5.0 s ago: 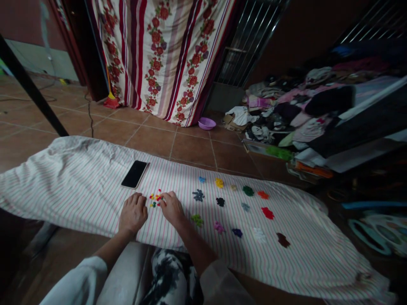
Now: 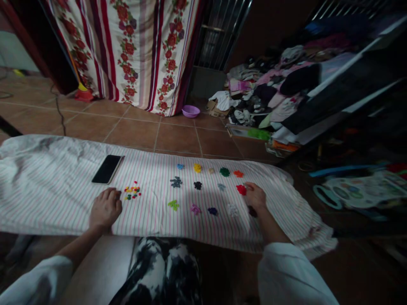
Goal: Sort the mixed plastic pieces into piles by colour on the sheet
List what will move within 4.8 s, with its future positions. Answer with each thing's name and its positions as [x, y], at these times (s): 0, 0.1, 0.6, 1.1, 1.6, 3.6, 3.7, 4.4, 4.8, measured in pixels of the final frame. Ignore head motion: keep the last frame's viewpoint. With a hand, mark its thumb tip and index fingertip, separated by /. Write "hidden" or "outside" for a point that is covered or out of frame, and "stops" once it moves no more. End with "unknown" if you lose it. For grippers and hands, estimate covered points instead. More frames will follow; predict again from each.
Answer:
bunch of red plastic pieces: hidden hidden hidden hidden hidden [144, 184] [144, 185] [146, 189] [159, 186]
left hand: [117, 200]/[118, 194] [116, 199]/[119, 194] [117, 200]/[119, 195] [116, 199]/[120, 194] [116, 199]/[120, 194] [122, 200]/[128, 191] stops

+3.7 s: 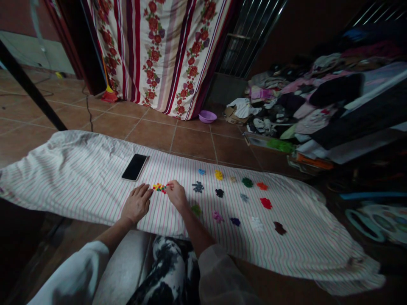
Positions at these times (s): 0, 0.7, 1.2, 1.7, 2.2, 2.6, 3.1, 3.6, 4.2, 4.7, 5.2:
bunch of red plastic pieces: [168, 186] [170, 190] [183, 189] [212, 195] [257, 204] [274, 207] [268, 204] [268, 203] hidden hidden hidden
right hand: [169, 187]/[166, 185] [169, 192]/[168, 190] [181, 190]/[181, 190] [211, 196]/[211, 195] [256, 205]/[254, 202] [277, 210]/[272, 206] [273, 205]/[268, 202] [275, 204]/[270, 200] [222, 192]/[216, 187] [162, 192]/[159, 188] [160, 193]/[156, 190]

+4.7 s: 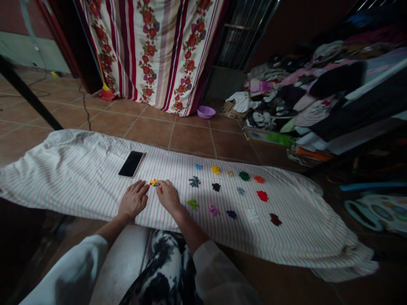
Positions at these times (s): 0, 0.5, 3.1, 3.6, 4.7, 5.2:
small dark green plastic piece: [157, 184] [155, 186] hidden [251, 180] hidden hidden

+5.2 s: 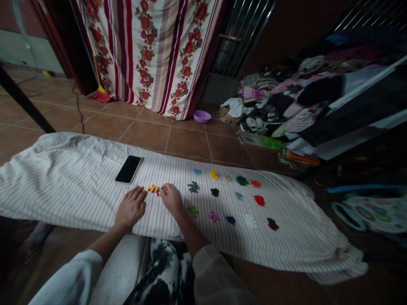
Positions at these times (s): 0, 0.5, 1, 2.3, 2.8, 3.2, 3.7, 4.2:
dark green plastic pieces: [162, 190] [165, 192] [192, 186] [248, 186] [246, 185] [245, 185] [245, 184] hidden
right hand: [164, 191]/[161, 189] [166, 194]/[164, 191] [194, 192]/[192, 189] [249, 189]/[247, 187] unknown

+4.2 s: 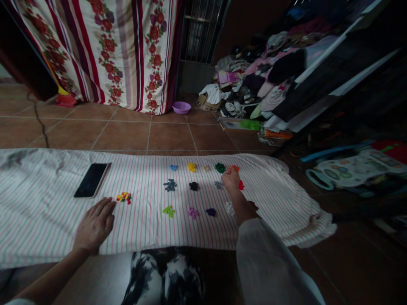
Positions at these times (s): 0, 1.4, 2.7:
right hand: [228, 174]/[226, 169] [136, 199]/[128, 197] [136, 198]/[133, 198]

